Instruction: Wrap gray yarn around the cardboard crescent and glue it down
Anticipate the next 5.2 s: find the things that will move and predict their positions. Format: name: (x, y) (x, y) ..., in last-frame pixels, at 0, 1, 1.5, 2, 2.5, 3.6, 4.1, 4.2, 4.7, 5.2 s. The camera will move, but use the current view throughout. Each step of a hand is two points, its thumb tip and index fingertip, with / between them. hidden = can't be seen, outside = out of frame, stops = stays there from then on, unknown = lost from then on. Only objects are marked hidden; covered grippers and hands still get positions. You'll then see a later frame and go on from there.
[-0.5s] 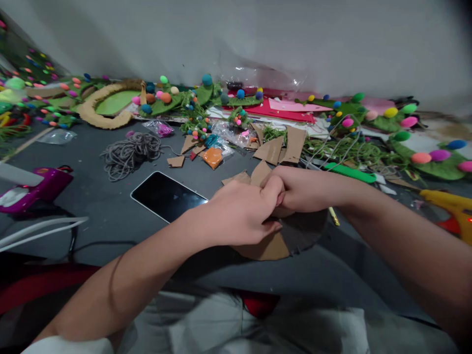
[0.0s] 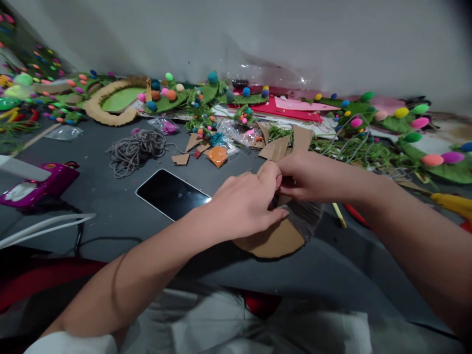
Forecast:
yarn-wrapped cardboard crescent: (289, 231) (287, 185) (285, 175) (284, 171) (296, 155) (280, 161) (275, 162) (275, 161) stops
gray yarn strand: hidden (285, 178) (299, 176) (309, 172) (327, 154) (291, 160) (289, 166) (289, 165) (286, 166) (286, 169)
left hand: (286, 210)/(271, 191) (281, 172)/(274, 176) (277, 164)/(272, 167) (273, 158)/(268, 165) (287, 195)/(276, 138) (273, 173)/(280, 155) (272, 163)/(270, 160) (273, 163)/(269, 154) (272, 162)/(260, 143) (270, 158)/(261, 139)
right hand: (282, 186)/(280, 192) (293, 182)/(288, 187) (304, 181)/(306, 190) (309, 174)/(306, 177) (327, 154)/(324, 167) (295, 157)/(290, 163) (289, 164)/(290, 173) (290, 164)/(290, 172) (289, 166)/(286, 172) (286, 173)/(285, 180)

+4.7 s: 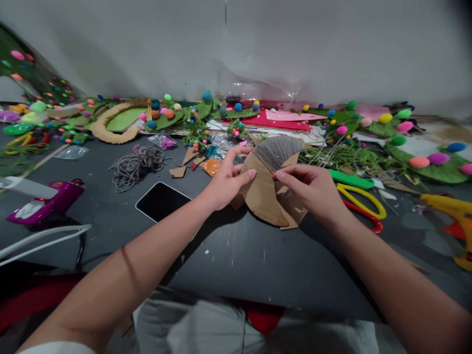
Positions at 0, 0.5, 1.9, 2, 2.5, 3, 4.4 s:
yarn-wrapped cardboard crescent: (263, 170) (262, 169) (263, 175) (262, 175) (257, 174) (260, 176) (270, 160)
gray yarn strand: (274, 175) (275, 178) (275, 174) (275, 175) (276, 176) (278, 177) (292, 173)
left hand: (260, 172)/(250, 155) (258, 169)/(250, 151) (255, 170)/(273, 183) (253, 167)/(274, 182) (250, 161)/(270, 179) (250, 164)/(273, 182) (263, 190)/(257, 157)
right hand: (276, 175)/(275, 180) (274, 182)/(274, 189) (274, 177)/(276, 183) (275, 177)/(277, 181) (278, 176)/(279, 184) (277, 178)/(278, 181) (294, 168)/(290, 171)

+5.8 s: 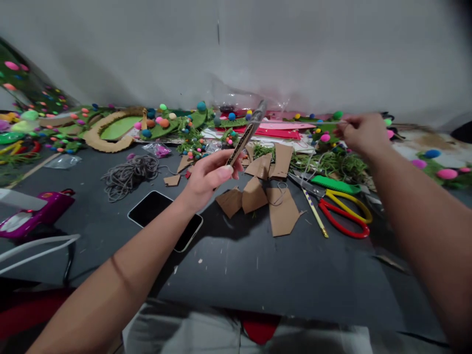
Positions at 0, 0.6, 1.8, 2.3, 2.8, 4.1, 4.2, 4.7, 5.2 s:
yarn-wrapped cardboard crescent: (247, 135) (240, 130) (255, 164) (263, 167) (268, 165) (265, 180) (261, 183) (252, 184) (264, 174)
gray yarn strand: (302, 124) hidden (286, 181) (284, 182) (276, 179) (266, 188) (264, 187) (265, 181) (280, 175)
left hand: (226, 170)/(243, 159) (225, 166)/(240, 154) (250, 194)/(241, 159) (255, 202)/(251, 165) (237, 175)/(258, 195) (259, 181)/(271, 193) (264, 191)/(272, 201) (248, 170)/(269, 205) (241, 171)/(238, 153)

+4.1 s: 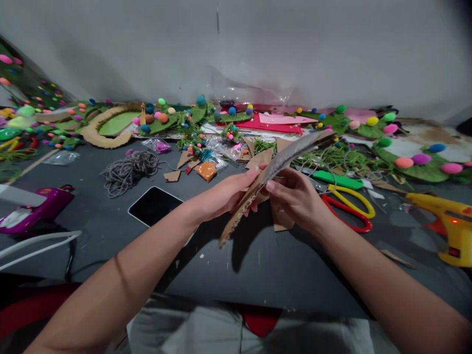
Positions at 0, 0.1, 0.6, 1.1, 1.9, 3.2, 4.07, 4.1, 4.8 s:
yarn-wrapped cardboard crescent: (267, 174) (263, 178) (253, 179) (266, 169) (263, 166) (259, 157) (259, 167) (259, 167) (261, 177)
gray yarn strand: (268, 183) (266, 182) (267, 176) (283, 169) (282, 170) (271, 172) (271, 177) (271, 177) (275, 172)
left hand: (262, 175)/(273, 187) (267, 185)/(274, 195) (250, 164)/(271, 200) (243, 165)/(239, 147) (263, 195)/(260, 157) (237, 154)/(265, 162) (268, 179)/(267, 160) (269, 183)/(267, 160) (259, 173)/(275, 177)
right hand: (265, 185)/(261, 172) (262, 186)/(263, 176) (266, 179)/(274, 192) (283, 167)/(287, 183) (283, 168)/(281, 179) (272, 172)/(275, 175) (271, 176)/(272, 175) (271, 176)/(272, 176) (274, 172)/(275, 176)

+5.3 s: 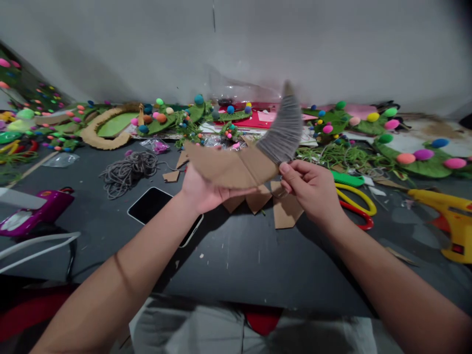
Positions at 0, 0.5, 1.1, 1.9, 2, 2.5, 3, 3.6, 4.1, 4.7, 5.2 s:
yarn-wrapped cardboard crescent: (262, 162) (263, 165) (262, 164) (261, 153) (259, 153) (255, 163) (262, 168) (260, 175) (262, 170) (263, 168) (260, 165)
gray yarn strand: (281, 167) (280, 169) (283, 169) (268, 171) (270, 170) (267, 175) (269, 180) (275, 170) (281, 168) stops
left hand: (219, 143)/(245, 152) (261, 195)/(252, 155) (264, 192)/(250, 155) (227, 156)/(259, 170) (227, 154)/(260, 162) (240, 156)/(243, 157) (272, 192)/(277, 174) (256, 167)/(273, 184) (214, 133)/(237, 157) (267, 199)/(254, 160) (261, 192)/(252, 160)
right hand: (281, 165)/(285, 183) (279, 165)/(282, 185) (285, 165)/(284, 178) (269, 170)/(265, 183) (270, 169)/(267, 181) (267, 174)/(271, 182) (270, 177)/(273, 181) (275, 167)/(283, 168) (278, 165)/(281, 178) (278, 164)/(281, 180) (283, 166)/(282, 175)

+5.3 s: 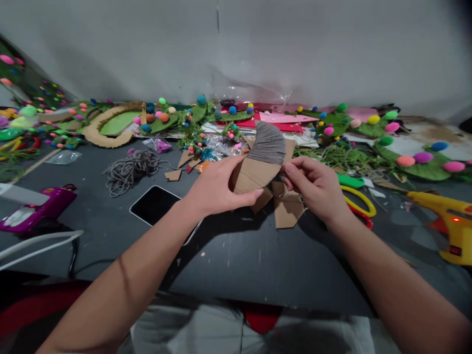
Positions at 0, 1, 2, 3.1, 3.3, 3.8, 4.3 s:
gray yarn strand: (285, 169) (289, 171) (279, 168) (277, 167) (273, 170) (272, 172) (273, 180)
left hand: (261, 193)/(252, 160) (264, 198)/(260, 163) (254, 167)/(265, 171) (245, 159)/(253, 151) (244, 160)/(251, 150) (242, 159)/(250, 152) (263, 173)/(262, 165)
right hand: (285, 166)/(284, 175) (291, 169)/(287, 179) (280, 166)/(278, 183) (276, 167)/(273, 178) (273, 170)/(273, 178) (272, 173)/(273, 178) (273, 182)/(274, 183)

